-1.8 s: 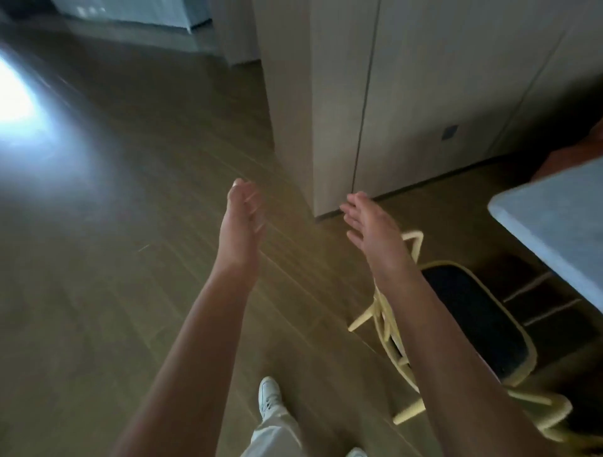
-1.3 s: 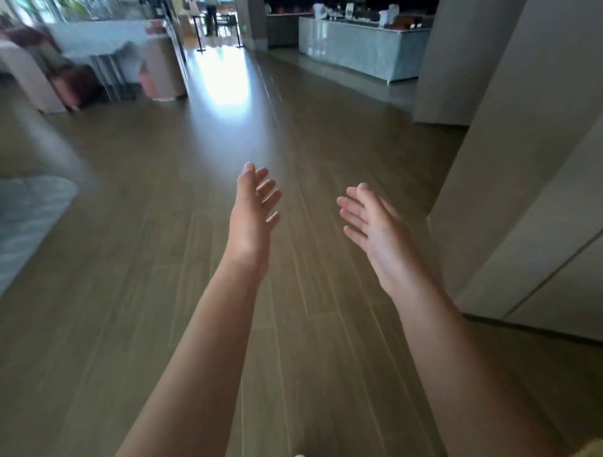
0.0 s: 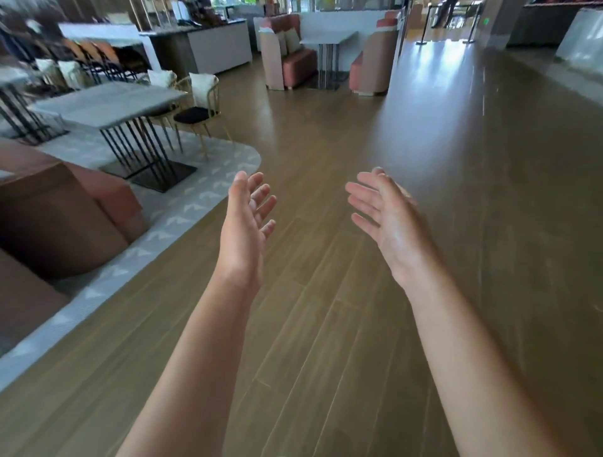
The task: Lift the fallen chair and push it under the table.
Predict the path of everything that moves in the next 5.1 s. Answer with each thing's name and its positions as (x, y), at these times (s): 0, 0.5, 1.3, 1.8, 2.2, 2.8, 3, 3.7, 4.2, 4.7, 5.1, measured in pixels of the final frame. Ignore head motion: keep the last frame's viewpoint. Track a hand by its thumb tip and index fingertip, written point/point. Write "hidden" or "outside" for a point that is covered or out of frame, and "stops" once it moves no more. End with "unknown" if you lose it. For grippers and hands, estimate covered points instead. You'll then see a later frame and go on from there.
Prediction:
left hand: (239, 176)/(263, 171) (179, 135)/(198, 136) (205, 80)/(214, 87) (233, 61)/(239, 68) (234, 45)/(241, 50) (250, 36)/(254, 42) (251, 31)/(254, 36) (249, 26)/(251, 30) (250, 27)/(252, 32) (247, 21)/(248, 25) (240, 23)/(240, 27)
right hand: (372, 171)/(356, 174) (257, 115)/(254, 124) (252, 81)/(248, 91) (268, 63)/(264, 71) (268, 51)/(264, 54) (278, 40)/(277, 47) (280, 30)/(278, 38) (272, 27)/(272, 34) (271, 27)/(270, 34) (266, 22)/(264, 26) (257, 23)/(255, 27)

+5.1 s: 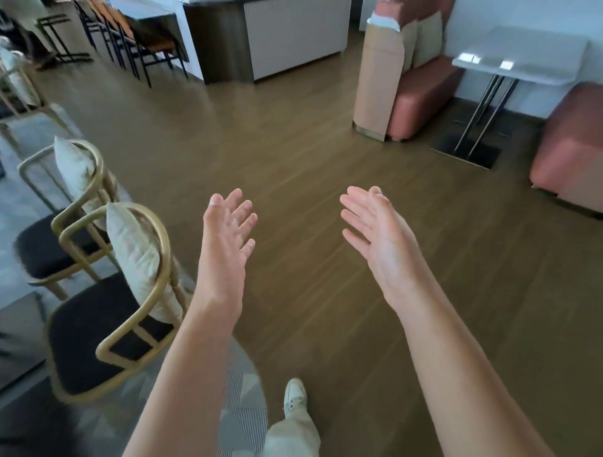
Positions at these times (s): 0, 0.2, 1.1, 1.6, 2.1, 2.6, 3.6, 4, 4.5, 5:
wooden armchair with black seat and striped cushion: (62, 223) (62, 223) (62, 223) (62, 223) (62, 223) (62, 223) (62, 223) (62, 223) (62, 223) (82, 213)
left hand: (219, 197)/(243, 185) (231, 122)/(253, 121) (215, 41)/(219, 51) (160, 41)/(164, 52) (109, 21)/(113, 30) (68, 44)/(69, 54) (42, 72)/(36, 99) (31, 97)/(32, 115) (72, 140)/(77, 150) (83, 163)/(87, 175)
right hand: (369, 188)/(348, 187) (348, 123)/(334, 129) (272, 39)/(263, 48) (200, 38)/(193, 49) (149, 20)/(143, 32) (89, 38)/(82, 46) (41, 63)/(36, 79) (24, 84)/(26, 92) (63, 125)/(63, 126) (77, 140)/(81, 141)

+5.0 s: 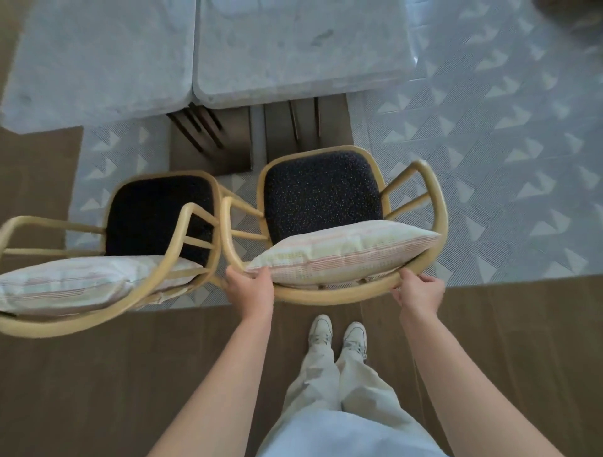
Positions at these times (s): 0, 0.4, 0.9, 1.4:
left hand: (263, 267)/(238, 265) (283, 287)/(251, 273) (295, 292)/(259, 278) (259, 245)/(241, 239)
right hand: (398, 271)/(412, 275) (399, 269)/(407, 263) (414, 277)/(420, 271) (427, 265)/(433, 266)

